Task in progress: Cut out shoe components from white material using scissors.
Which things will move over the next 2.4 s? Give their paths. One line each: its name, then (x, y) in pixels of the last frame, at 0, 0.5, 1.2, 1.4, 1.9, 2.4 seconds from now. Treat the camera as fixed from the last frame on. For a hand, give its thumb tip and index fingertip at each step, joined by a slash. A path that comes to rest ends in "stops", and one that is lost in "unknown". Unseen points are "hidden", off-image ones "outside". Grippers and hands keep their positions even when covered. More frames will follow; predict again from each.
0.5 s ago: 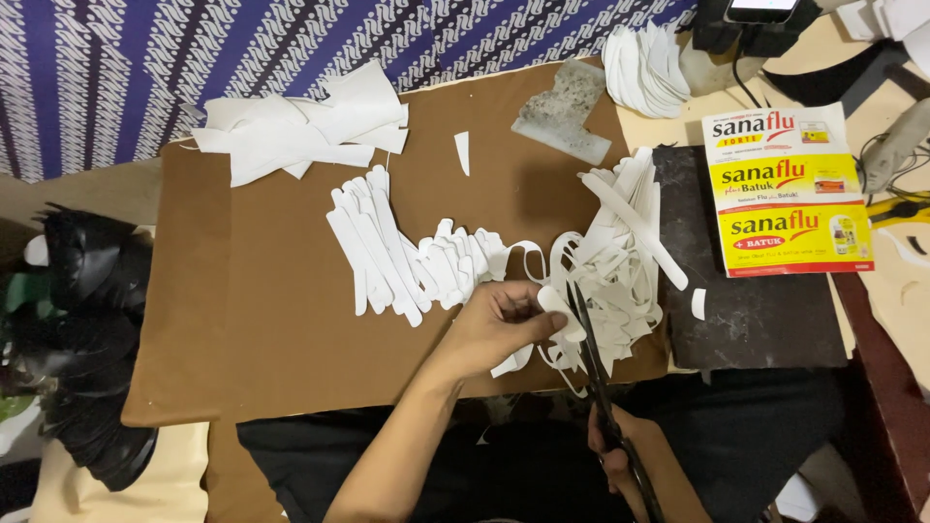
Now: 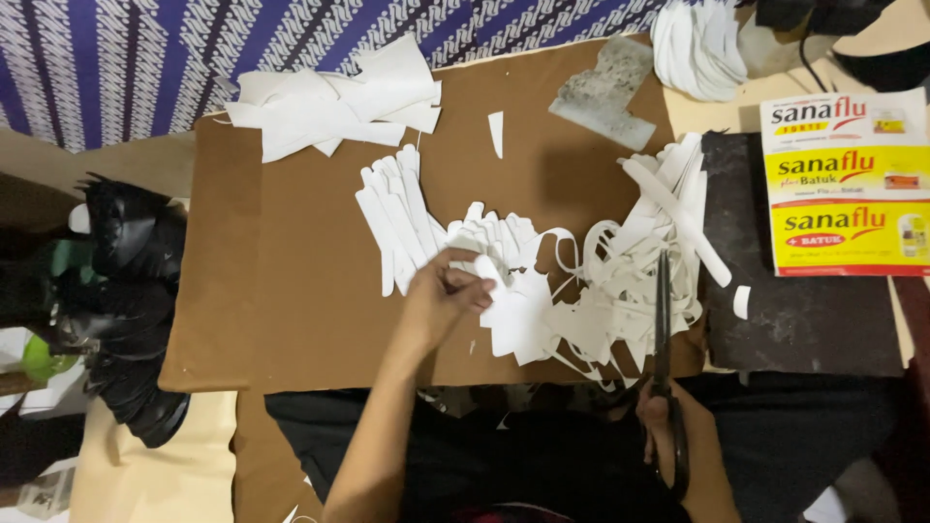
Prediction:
large black scissors: (663, 370) (670, 380) (663, 361) (681, 351) (677, 369) (600, 418)
wide piece of white material: (523, 318) (548, 318) (587, 318) (599, 352) (565, 277) (592, 311)
left hand: (495, 285)/(483, 265) (575, 318)/(561, 288) (581, 332)/(564, 324) (606, 370)/(584, 363) (548, 295)/(547, 267) (575, 337)/(576, 300)
right hand: (644, 388)/(636, 410) (647, 394)/(642, 413) (612, 384)/(625, 384) (619, 352)/(646, 345) (643, 389)/(623, 387) (593, 457)/(564, 409)

